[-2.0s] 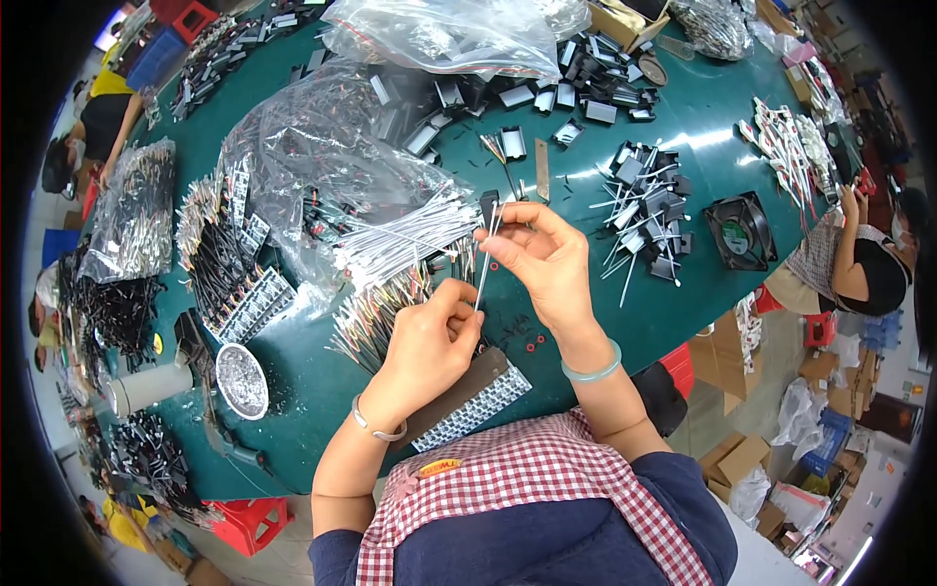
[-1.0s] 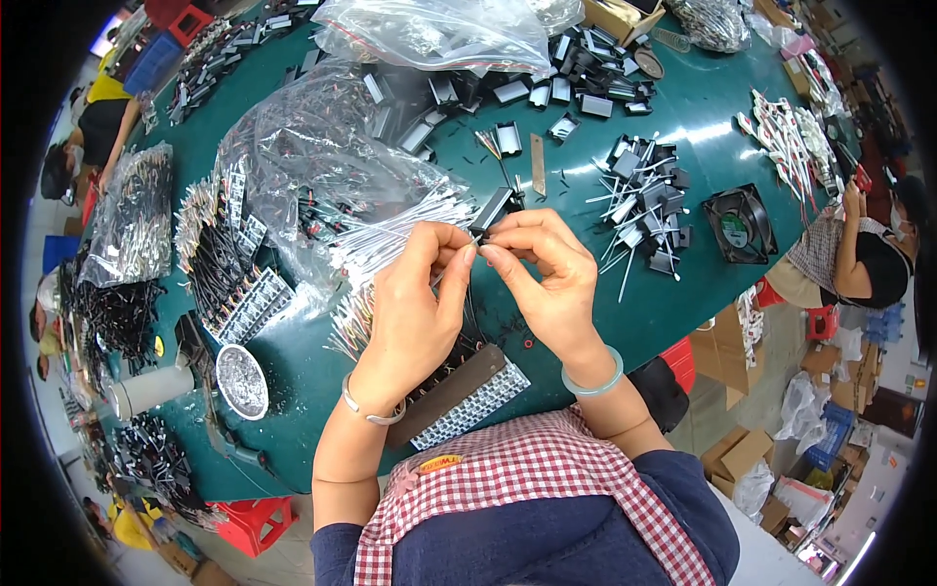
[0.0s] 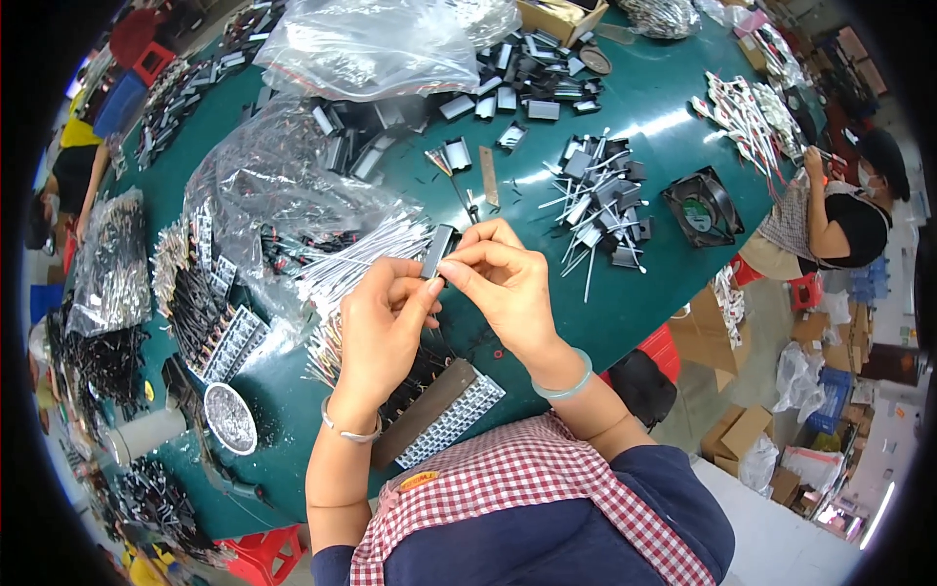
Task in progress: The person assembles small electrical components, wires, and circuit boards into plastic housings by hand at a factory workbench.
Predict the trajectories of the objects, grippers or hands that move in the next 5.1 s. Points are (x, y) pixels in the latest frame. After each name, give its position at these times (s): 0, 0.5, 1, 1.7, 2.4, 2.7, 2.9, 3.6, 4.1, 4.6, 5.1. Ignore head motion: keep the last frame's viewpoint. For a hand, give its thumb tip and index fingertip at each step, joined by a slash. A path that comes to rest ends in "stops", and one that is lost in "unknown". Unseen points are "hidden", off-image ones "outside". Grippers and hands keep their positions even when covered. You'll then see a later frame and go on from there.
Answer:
black plastic housing: (439, 251) (611, 142) hidden hidden hidden hidden hidden hidden hidden hidden hidden
short white wire: (438, 272) (640, 152) hidden hidden hidden hidden hidden hidden hidden hidden hidden
black plastic housing: (511, 136) (511, 136) (511, 136) (500, 129) (458, 196) (453, 203) (445, 221) (461, 209) (462, 219) (451, 244) (601, 180)
short white wire: hidden hidden hidden (352, 247) (439, 242) (463, 257) (431, 244) (445, 238) (447, 244) (447, 263) (630, 170)
left hand: (436, 280)/(425, 275) (395, 266)/(389, 253) (390, 281)/(392, 272) (362, 311)/(353, 283) (442, 297)/(443, 286) (434, 274)/(422, 250) (431, 238)/(424, 229) (438, 250)/(434, 249) (444, 255)/(436, 245) (446, 275)/(435, 265) (461, 248)/(454, 243)
right hand: (443, 271)/(443, 263) (652, 154)/(652, 151) (562, 172)/(569, 161) (527, 131)/(523, 129) (472, 211)/(472, 205) (456, 239)/(460, 220) (442, 257)/(448, 242) (462, 251)/(466, 237) (469, 260)/(470, 247) (452, 265)/(455, 254) (680, 174)/(674, 171)

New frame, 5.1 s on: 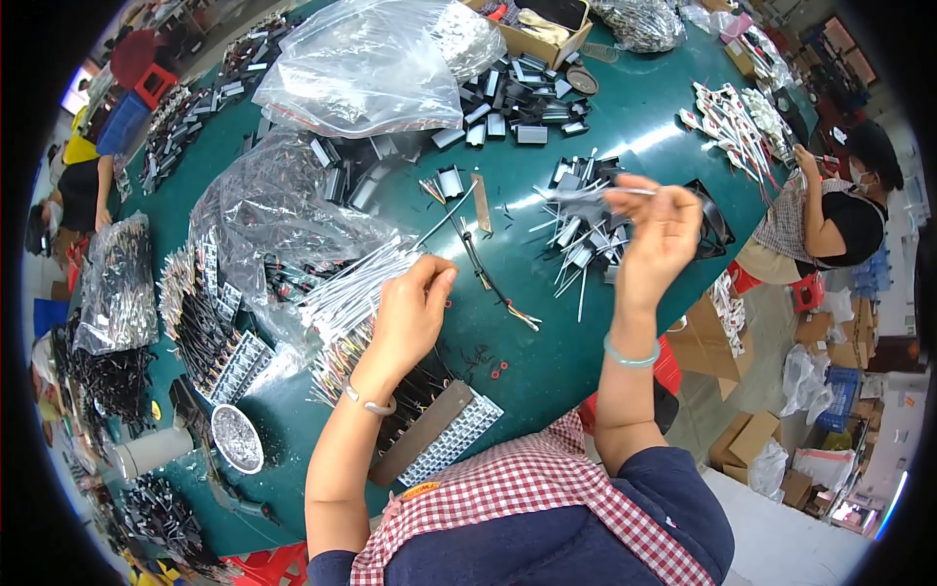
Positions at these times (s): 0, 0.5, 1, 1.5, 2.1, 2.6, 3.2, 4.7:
black plastic housing: (531, 135) (531, 135) (524, 132) (495, 203) (496, 222) (503, 222) (511, 247) (527, 285)
short white wire: (447, 217) (454, 205) (462, 193) (449, 227) (473, 255) (476, 254) (473, 276) (488, 301)
left hand: (454, 275)/(447, 270) (443, 216)/(442, 213) (437, 222)/(442, 211) (443, 242)/(456, 229) (464, 270)/(467, 252) (465, 268)/(469, 257) (465, 280)/(476, 295) (482, 305)/(485, 321)
right hand: (661, 190)/(656, 187) (574, 198)/(582, 194) (531, 147)/(525, 130) (496, 214)/(503, 193) (518, 224)/(498, 210) (525, 224)/(511, 205) (532, 248)/(535, 204) (550, 270)/(566, 260)

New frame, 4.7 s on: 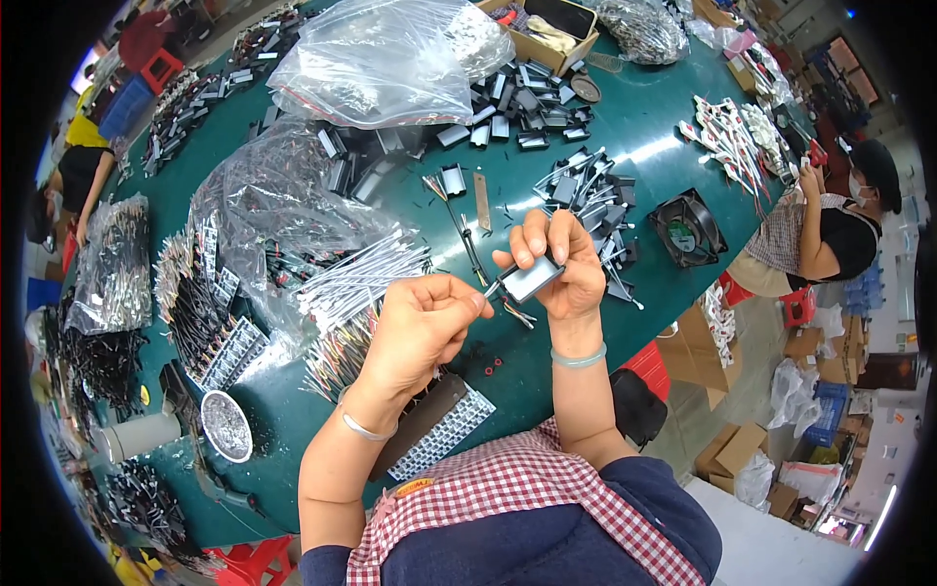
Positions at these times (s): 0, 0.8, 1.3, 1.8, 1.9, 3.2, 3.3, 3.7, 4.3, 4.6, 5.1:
black plastic housing: (530, 277) (522, 282) (511, 304) (499, 304) (494, 306) (460, 267) (441, 283) (613, 177) hidden hidden hidden
short white wire: (490, 292) (483, 290) (473, 306) (471, 301) (471, 295) (479, 268) (506, 258) (589, 189) hidden hidden hidden
black plastic housing: (575, 133) (575, 133) (575, 133) (575, 133) (575, 133) (575, 133) (575, 133) (575, 133) (574, 134) (569, 136) (478, 202)
left hand: (483, 297)/(486, 312) (470, 303)/(464, 312) (461, 318)/(459, 330) (466, 308)/(460, 306) (465, 304)/(463, 313) (458, 288)/(442, 280) (464, 286)/(448, 278) (399, 284)/(399, 265) (401, 281)/(390, 285) (394, 281)/(388, 282) (393, 260)/(389, 253)
right hand: (551, 266)/(567, 257) (539, 270)/(556, 268) (535, 290)/(547, 299) (526, 290)/(537, 301) (516, 292)/(529, 303) (522, 248)/(519, 243) (569, 236)/(563, 235) (595, 202)/(599, 192) (572, 145)/(577, 137) (566, 147)/(572, 141) (510, 215)/(502, 207)

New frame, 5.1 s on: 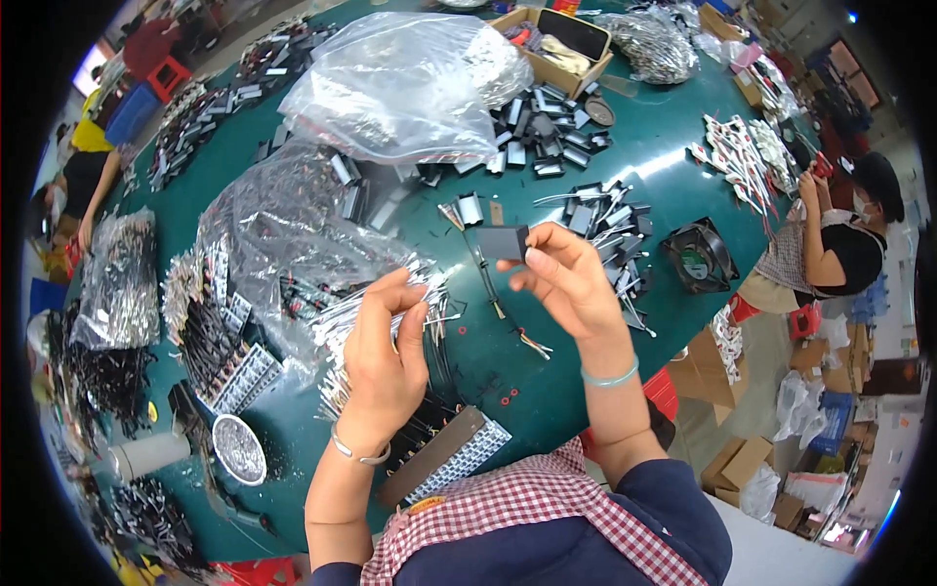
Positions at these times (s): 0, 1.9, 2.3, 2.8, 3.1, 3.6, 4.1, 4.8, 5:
black plastic housing: (502, 243) (480, 326) (474, 340) (471, 350) (473, 355) (453, 319) (566, 291) hidden hidden
short white wire: (408, 286) (448, 339) (448, 333) (434, 334) (452, 346) (439, 319) (574, 256) hidden hidden
left hand: (415, 300)/(411, 293) (433, 352)/(439, 333) (436, 349)/(437, 336) (432, 354)/(433, 341) (440, 359)/(439, 355) (433, 342)/(426, 336) (455, 321)/(447, 304) (406, 310)/(399, 310) (403, 305)/(400, 307)
right hand: (531, 252)/(523, 244) (491, 337)/(476, 292) (487, 358)/(473, 309) (481, 361)/(470, 321) (485, 365)/(469, 332) (446, 344)/(451, 326) (636, 233)/(628, 231) (597, 180)/(598, 178) (590, 135)/(597, 137)

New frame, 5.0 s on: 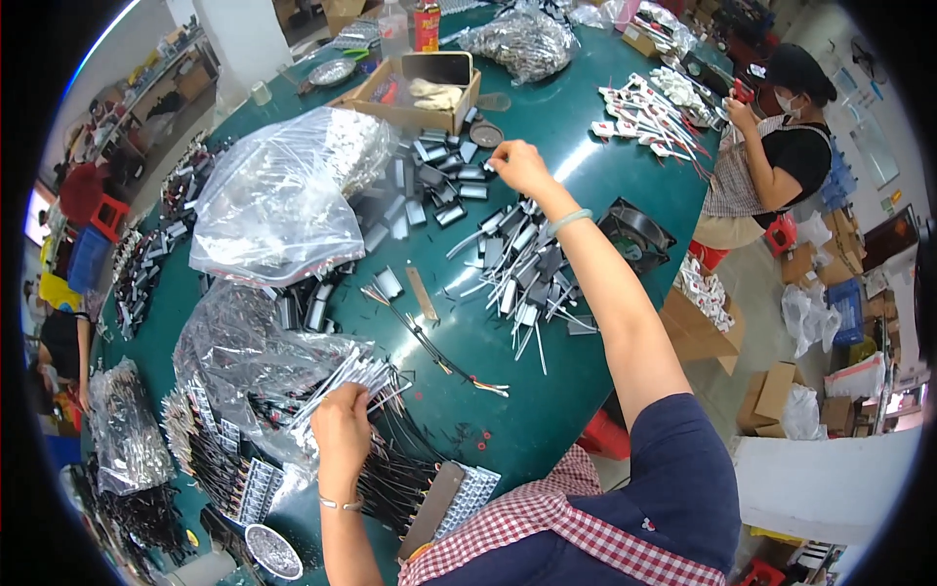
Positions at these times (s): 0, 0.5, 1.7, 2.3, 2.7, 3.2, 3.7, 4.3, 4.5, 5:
black plastic housing: (490, 164) (497, 168) (414, 417) (392, 402) (395, 400) hidden hidden hidden hidden hidden
short white wire: hidden (316, 409) (396, 409) (387, 404) (434, 351) (488, 284) hidden hidden hidden hidden
black plastic housing: hidden hidden hidden hidden hidden hidden hidden (480, 194) (447, 320) (426, 385)
short white wire: hidden hidden hidden hidden hidden hidden hidden hidden (391, 399) (352, 439)
left hand: (362, 395)/(361, 397) (324, 400)/(324, 398) (390, 424)/(389, 416) (398, 423)/(396, 420) (400, 400)/(389, 389) (372, 399)/(366, 398) (357, 412)/(355, 414) (332, 408)/(328, 396) (383, 414)/(378, 408) (359, 445)/(349, 420)
right hand: (486, 163)/(495, 162) (500, 160)/(504, 179) (443, 421)/(432, 414) (406, 424)/(403, 412) (477, 310)/(473, 312) (507, 277)/(511, 273) (475, 173)/(480, 169) (477, 197)/(479, 186) (456, 332)/(452, 311) (440, 394)/(432, 382)

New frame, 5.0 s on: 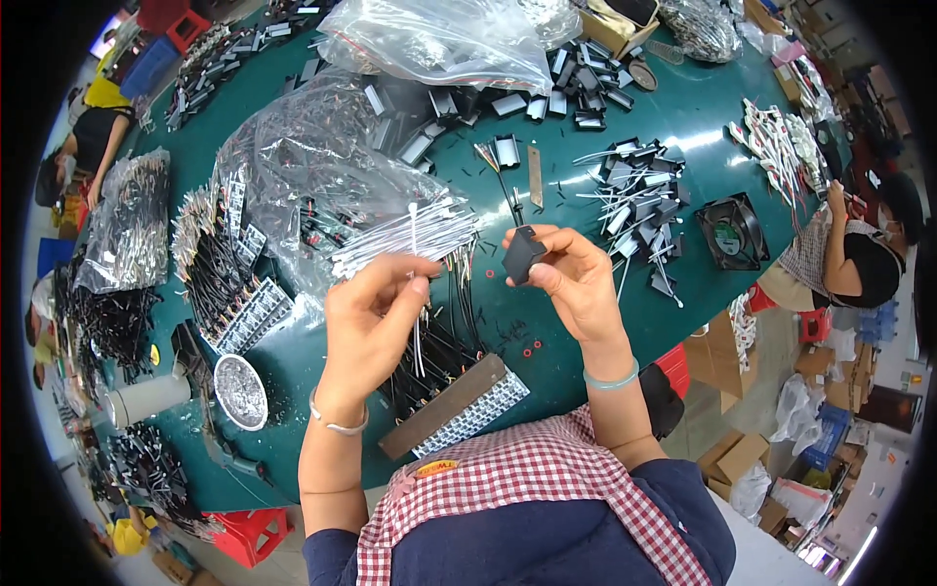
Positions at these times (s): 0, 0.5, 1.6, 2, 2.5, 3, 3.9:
black plastic housing: (523, 253) (519, 246) (525, 237) (528, 234) (519, 247) (501, 255) hidden
short white wire: (414, 278) (464, 274) (500, 266) (501, 271) (500, 270) (513, 262) hidden
left hand: (420, 288)/(421, 256) (450, 289)/(452, 287) (485, 284)/(488, 274) (486, 284)/(497, 288) (498, 287)/(492, 282) (492, 283)/(480, 274) (424, 267)/(420, 259)
right hand: (535, 269)/(529, 253) (516, 270)/(521, 263) (523, 276)/(531, 265) (527, 276)/(534, 266) (517, 289)/(521, 275) (537, 248)/(536, 251) (611, 139)/(612, 133)

